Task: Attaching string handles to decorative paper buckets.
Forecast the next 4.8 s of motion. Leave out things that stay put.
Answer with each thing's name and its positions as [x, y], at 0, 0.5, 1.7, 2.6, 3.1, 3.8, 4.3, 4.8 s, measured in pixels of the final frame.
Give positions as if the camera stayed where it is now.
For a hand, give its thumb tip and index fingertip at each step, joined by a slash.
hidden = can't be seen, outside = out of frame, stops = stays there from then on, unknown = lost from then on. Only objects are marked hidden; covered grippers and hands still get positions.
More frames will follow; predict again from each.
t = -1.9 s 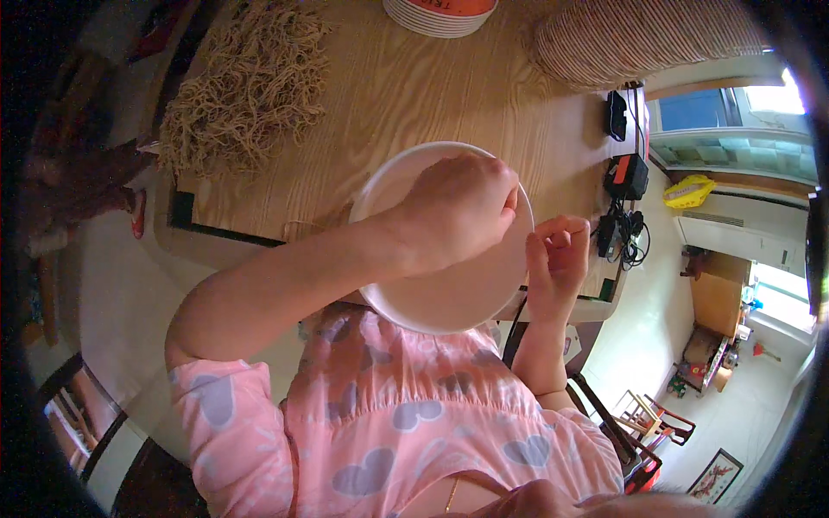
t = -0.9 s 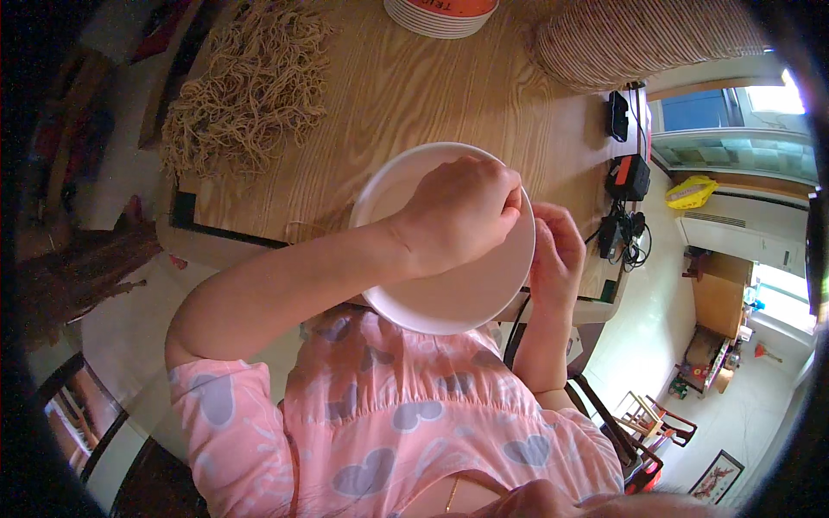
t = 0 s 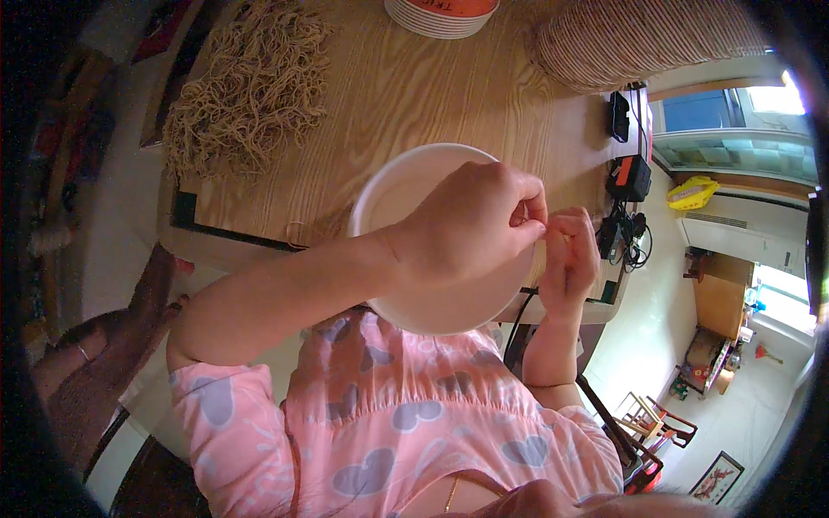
orange paper bucket with white interior: [444, 242] [440, 244] [439, 241] [468, 255] [479, 258] [478, 265] stops
piece of tan twine: [545, 225] [517, 216] [516, 210] [511, 177] [501, 164] [475, 174] [477, 172] [483, 165]
left hand: [534, 226]/[530, 223] [508, 212]/[501, 208] [510, 204]/[506, 200] [491, 176]/[479, 164] [493, 168]/[497, 173] [483, 177]/[476, 179] [475, 184]/[470, 183] [476, 178]/[473, 172]
right hand: [542, 228]/[548, 229] [528, 221]/[526, 215] [522, 217]/[522, 205] [525, 169]/[526, 161] [504, 144]/[503, 136] [481, 153]/[489, 163] [481, 155]/[492, 154] [491, 157]/[495, 155]

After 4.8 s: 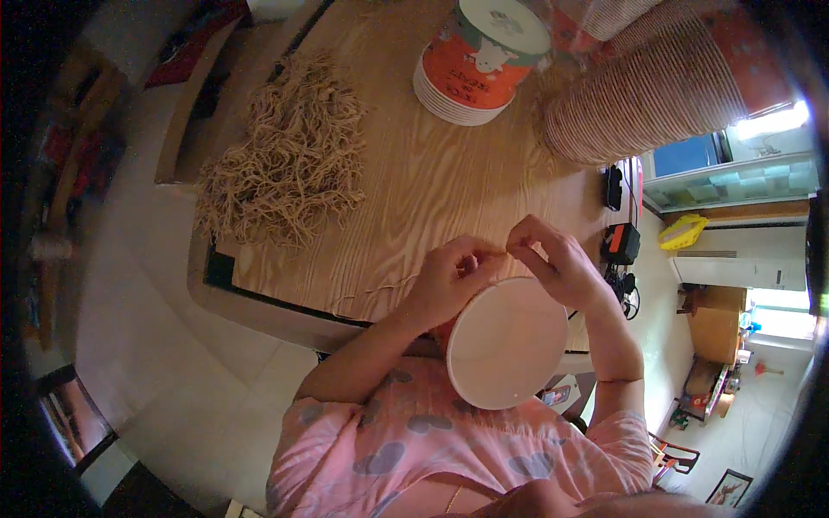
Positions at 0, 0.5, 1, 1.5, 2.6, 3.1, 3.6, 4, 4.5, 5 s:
piece of tan twine: [505, 255] [503, 261] [504, 268] [500, 268] [495, 270] [495, 268] [481, 268] [468, 268] [483, 273] [472, 267]
left hand: [499, 266]/[495, 259] [484, 272]/[501, 258] [492, 271]/[496, 262] [489, 266]/[493, 269] [488, 274]/[485, 266] [488, 272]/[488, 261] [463, 264]/[460, 260] [454, 271]/[449, 267] [482, 274]/[477, 264] [465, 262]/[466, 261]
right hand: [513, 251]/[515, 248] [510, 248]/[508, 244] [512, 252]/[510, 249] [509, 278]/[512, 269] [505, 271]/[503, 263] [504, 268]/[508, 265] [498, 265]/[501, 254] [489, 271]/[490, 257] [493, 271]/[494, 259] [485, 272]/[487, 263]

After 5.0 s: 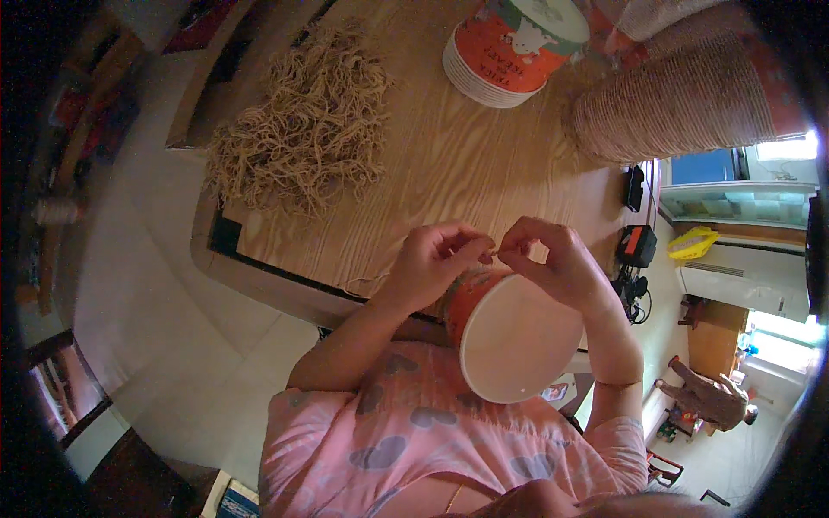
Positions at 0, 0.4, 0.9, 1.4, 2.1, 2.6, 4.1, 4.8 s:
piece of tan twine: [494, 251] [491, 249] [486, 246] [501, 251] [512, 260] [503, 256] [522, 273] [482, 255]
left hand: [487, 246]/[487, 245] [483, 254]/[483, 249] [477, 240]/[475, 238] [478, 241]/[476, 236] [497, 241]/[493, 237] [484, 232]/[477, 232] [513, 271]/[510, 263] [476, 259]/[472, 251]
right hand: [506, 258]/[509, 249] [504, 251]/[506, 248] [504, 252]/[509, 250] [509, 240]/[508, 242] [505, 253]/[507, 247] [524, 286]/[521, 280] [526, 277]/[525, 262] [545, 260]/[547, 254]

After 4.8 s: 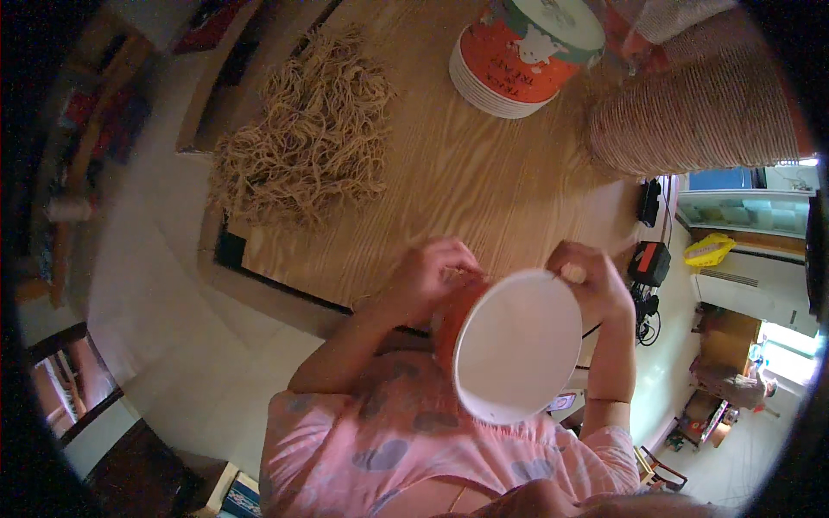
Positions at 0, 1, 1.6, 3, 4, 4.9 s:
orange paper bucket with white interior: [510, 344] [534, 351] [474, 277] [489, 343] [466, 331] [467, 333]
piece of tan twine: [484, 276] [480, 335] [351, 366] [506, 341] [517, 284] [513, 289]
left hand: [478, 281]/[475, 272] [298, 313]/[285, 276] [268, 336]/[267, 308] [499, 328]/[535, 294] [493, 290]/[487, 292] [498, 292]/[493, 291]
right hand: [549, 283]/[552, 276] [608, 332]/[611, 326] [548, 293]/[548, 253] [534, 340]/[544, 334] [536, 292]/[534, 281] [531, 295]/[532, 285]

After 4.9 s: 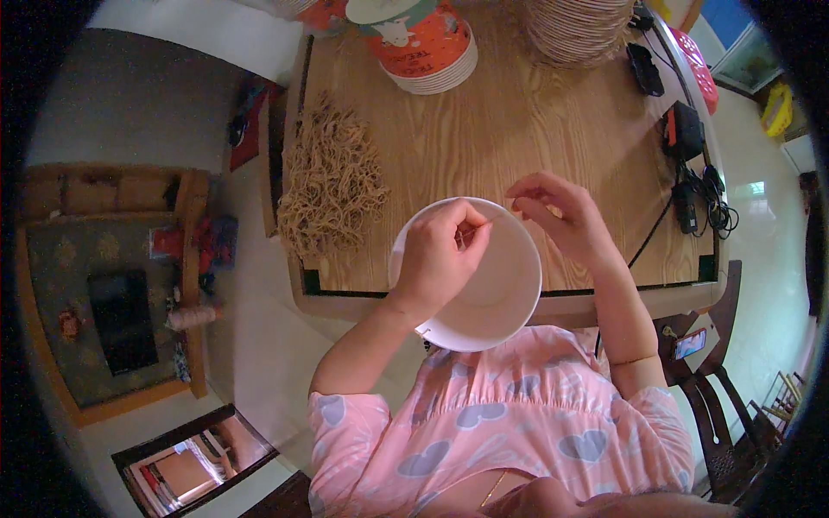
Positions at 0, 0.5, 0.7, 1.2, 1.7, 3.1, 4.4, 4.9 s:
orange paper bucket with white interior: [468, 275] [467, 277] [467, 277] [467, 277] [467, 277] [465, 277] [475, 285] [536, 280]
piece of tan twine: [495, 219] [500, 235] [490, 235] [498, 229] [490, 233] [491, 223] [495, 211] [501, 206]
left hand: [483, 228]/[475, 229] [492, 245]/[487, 243] [491, 243]/[490, 236] [492, 235]/[492, 233] [494, 237]/[493, 230] [477, 235]/[476, 231] [475, 218]/[468, 208] [505, 231]/[499, 225]
right hand: [517, 217]/[514, 208] [518, 241]/[519, 231] [516, 241]/[514, 230] [515, 241]/[515, 227] [506, 231]/[515, 221] [522, 198]/[534, 210] [509, 206]/[506, 201] [502, 187]/[503, 182]

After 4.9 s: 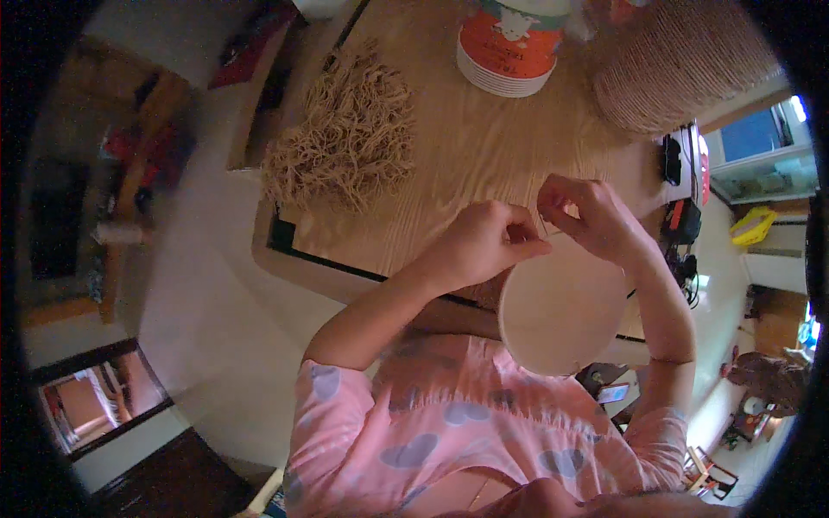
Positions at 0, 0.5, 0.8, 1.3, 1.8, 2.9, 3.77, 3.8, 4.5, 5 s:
orange paper bucket with white interior: [560, 304] [548, 299] [543, 300] [537, 297] [534, 299] [512, 299] [526, 298] stops
piece of tan twine: [544, 228] [551, 236] [546, 239] [548, 225] [552, 234] [527, 238] [526, 235] [525, 233] [524, 236] [514, 240]
left hand: [544, 253]/[533, 244] [532, 244]/[538, 239] [519, 247]/[524, 240] [538, 244]/[548, 239] [548, 247]/[544, 233] [520, 226]/[529, 232] [517, 240]/[518, 232] [518, 241]/[519, 233] [511, 241]/[512, 227] [499, 243]/[500, 240]
right hand: [551, 212]/[552, 207] [552, 219]/[552, 215] [557, 217]/[556, 213] [558, 216]/[553, 208] [554, 219]/[554, 212] [544, 245]/[533, 229] [530, 234]/[533, 227] [530, 234]/[533, 227] [527, 233]/[533, 223] [529, 237]/[530, 221]

